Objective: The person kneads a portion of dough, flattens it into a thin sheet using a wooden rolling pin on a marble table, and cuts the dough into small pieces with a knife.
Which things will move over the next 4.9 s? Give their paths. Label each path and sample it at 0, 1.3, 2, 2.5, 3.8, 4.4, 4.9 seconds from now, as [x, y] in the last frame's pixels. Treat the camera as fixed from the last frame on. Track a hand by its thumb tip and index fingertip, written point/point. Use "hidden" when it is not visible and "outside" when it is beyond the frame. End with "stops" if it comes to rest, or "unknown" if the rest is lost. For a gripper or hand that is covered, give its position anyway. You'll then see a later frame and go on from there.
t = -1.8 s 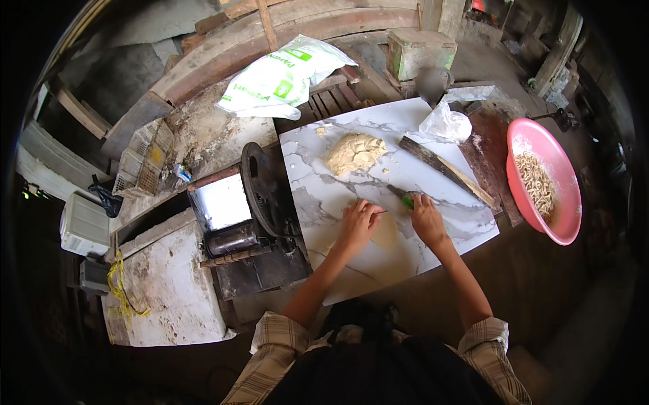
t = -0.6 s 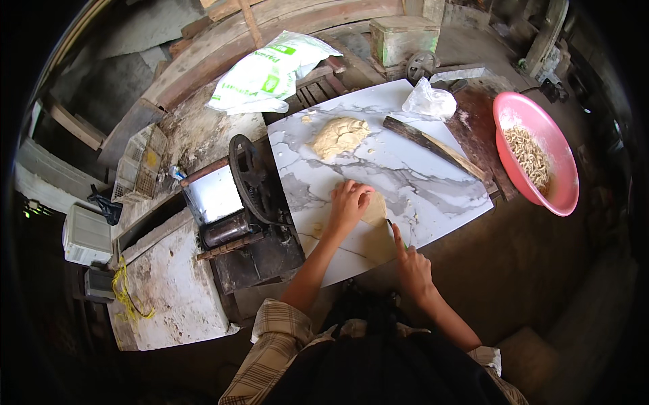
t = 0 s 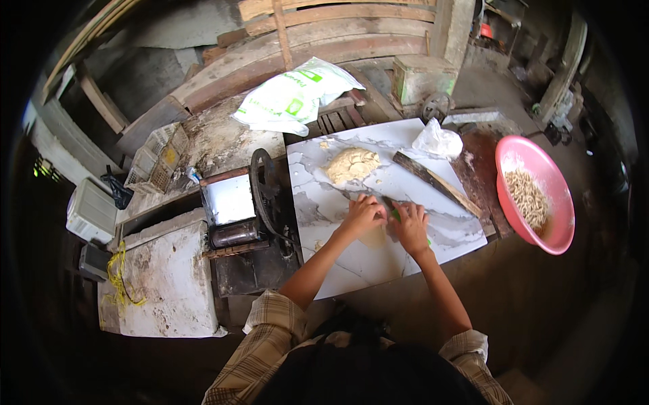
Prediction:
green utility knife: [398, 215] [394, 224] [372, 221] [362, 231] [401, 221] [394, 231] [394, 231]
left hand: [384, 222]/[381, 216] [349, 198]/[346, 189] [357, 238]/[353, 223] [356, 237]/[359, 223] [363, 224]/[359, 218] [363, 216]/[360, 208] [355, 174]/[348, 170]
right hand: [400, 218]/[400, 201] [393, 209]/[401, 196] [382, 240]/[376, 213] [371, 255]/[370, 224] [405, 229]/[410, 206] [369, 224]/[369, 206] [364, 174]/[368, 169]

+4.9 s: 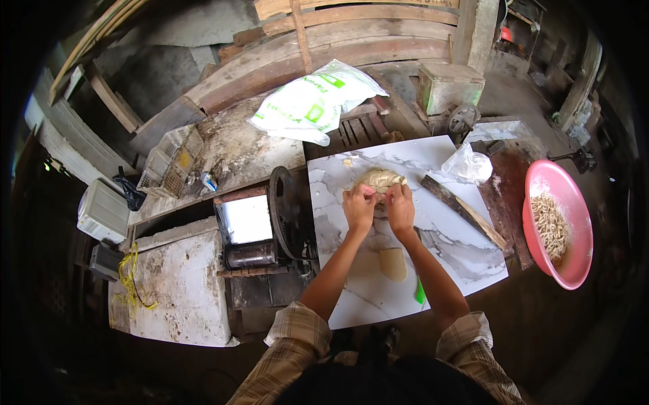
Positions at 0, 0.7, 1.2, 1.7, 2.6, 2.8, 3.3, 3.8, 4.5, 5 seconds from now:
green utility knife: [420, 286] [426, 280] [437, 293] [437, 291] [470, 266] [473, 268] [442, 255] stops
small dough trimming: hidden hidden hidden hidden hidden hidden [396, 273] [396, 264] [399, 240] [387, 197]
left hand: [378, 196]/[371, 191] [404, 277]/[398, 249] [406, 302]/[393, 276] [408, 299]/[393, 275] [406, 297]/[394, 275] [402, 297]/[390, 276] [387, 275]/[387, 269] [395, 269]/[390, 265] [397, 243]/[392, 239] [383, 197]/[377, 193]
right hand: [388, 196]/[392, 192] [417, 259]/[429, 246] [413, 264]/[412, 256] [401, 263]/[403, 259] [437, 252]/[434, 247] [435, 250]/[436, 242] [401, 277]/[403, 265] [403, 258]/[406, 253] [404, 244]/[405, 239] [393, 194]/[402, 183]

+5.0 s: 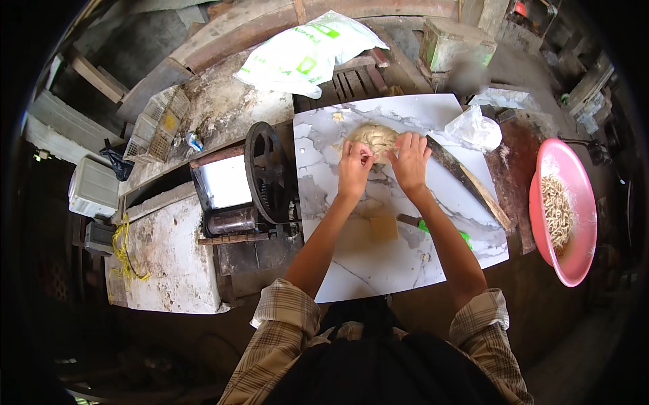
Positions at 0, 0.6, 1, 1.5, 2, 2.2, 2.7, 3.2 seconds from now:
flat dough sheet: [383, 228] [379, 228] [380, 227] [381, 228] [392, 232] [413, 207] [528, 251] [598, 264]
left hand: [376, 155]/[369, 150] [370, 227]/[373, 213] [373, 225]/[375, 215] [379, 226]/[378, 216] [388, 228]/[390, 219] [401, 198]/[408, 197] [521, 227]/[518, 229] [598, 255]/[596, 245]
right hand: [388, 152]/[398, 141] [390, 225]/[388, 212] [389, 224]/[388, 211] [389, 225]/[387, 216] [400, 228]/[401, 216] [424, 211]/[421, 200] [533, 255]/[530, 238] [598, 269]/[597, 255]

